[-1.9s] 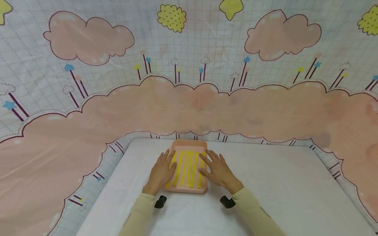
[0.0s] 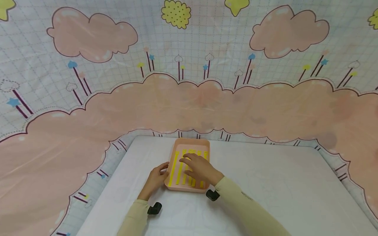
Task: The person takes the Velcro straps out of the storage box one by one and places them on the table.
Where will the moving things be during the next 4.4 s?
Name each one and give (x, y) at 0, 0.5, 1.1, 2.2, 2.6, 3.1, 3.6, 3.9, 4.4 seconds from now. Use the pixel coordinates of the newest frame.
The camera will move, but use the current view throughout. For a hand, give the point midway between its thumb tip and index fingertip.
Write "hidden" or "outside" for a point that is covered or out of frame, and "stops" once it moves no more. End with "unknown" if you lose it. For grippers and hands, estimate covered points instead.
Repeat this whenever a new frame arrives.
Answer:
right hand: (178, 167) (175, 165) (171, 168) (171, 169) (172, 170) (173, 168) (172, 168) stops

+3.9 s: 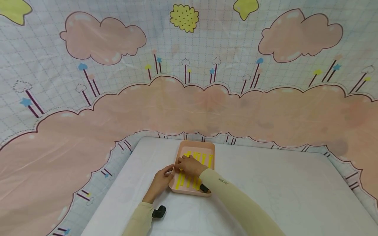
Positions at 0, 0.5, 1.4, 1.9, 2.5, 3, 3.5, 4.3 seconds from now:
yellow Velcro strap: (180, 172) (181, 170) (184, 165) (186, 161) (194, 161) (202, 163) (210, 166) (220, 170)
right hand: (175, 171) (173, 170) (177, 166) (181, 161) (190, 158) (198, 157) (207, 160) (218, 164)

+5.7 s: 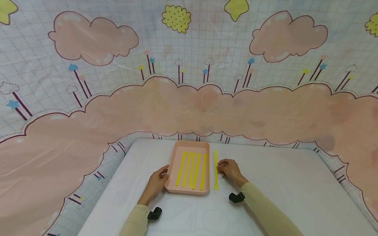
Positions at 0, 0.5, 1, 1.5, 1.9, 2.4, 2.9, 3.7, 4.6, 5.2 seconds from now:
right hand: (214, 166) (215, 167) (214, 165) (208, 161) (202, 160) (192, 159) (184, 160) (174, 163) (174, 167) (175, 168)

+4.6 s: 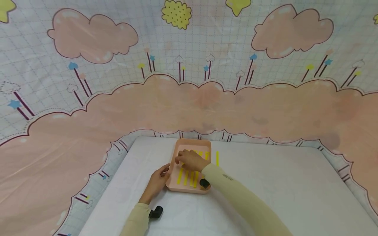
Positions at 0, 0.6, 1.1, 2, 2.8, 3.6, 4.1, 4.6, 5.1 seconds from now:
yellow Velcro strap: (182, 167) (182, 167) (181, 169) (179, 169) hidden (188, 153) (194, 155) (200, 158) (207, 161)
right hand: (176, 166) (176, 167) (174, 169) (171, 168) (177, 162) (182, 155) (190, 152) (197, 151) (205, 154)

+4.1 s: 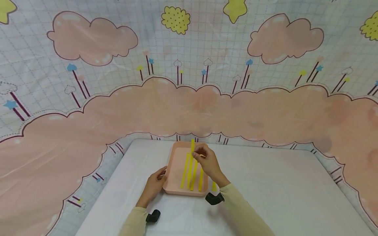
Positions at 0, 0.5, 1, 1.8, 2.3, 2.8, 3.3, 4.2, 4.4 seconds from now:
yellow Velcro strap: (193, 155) (199, 158) (206, 162) (219, 166) (222, 169) (222, 169) (222, 170) (221, 175) (221, 175)
right hand: (189, 152) (196, 152) (203, 155) (216, 159) (219, 161) (220, 163) (219, 165) (220, 167) (221, 167)

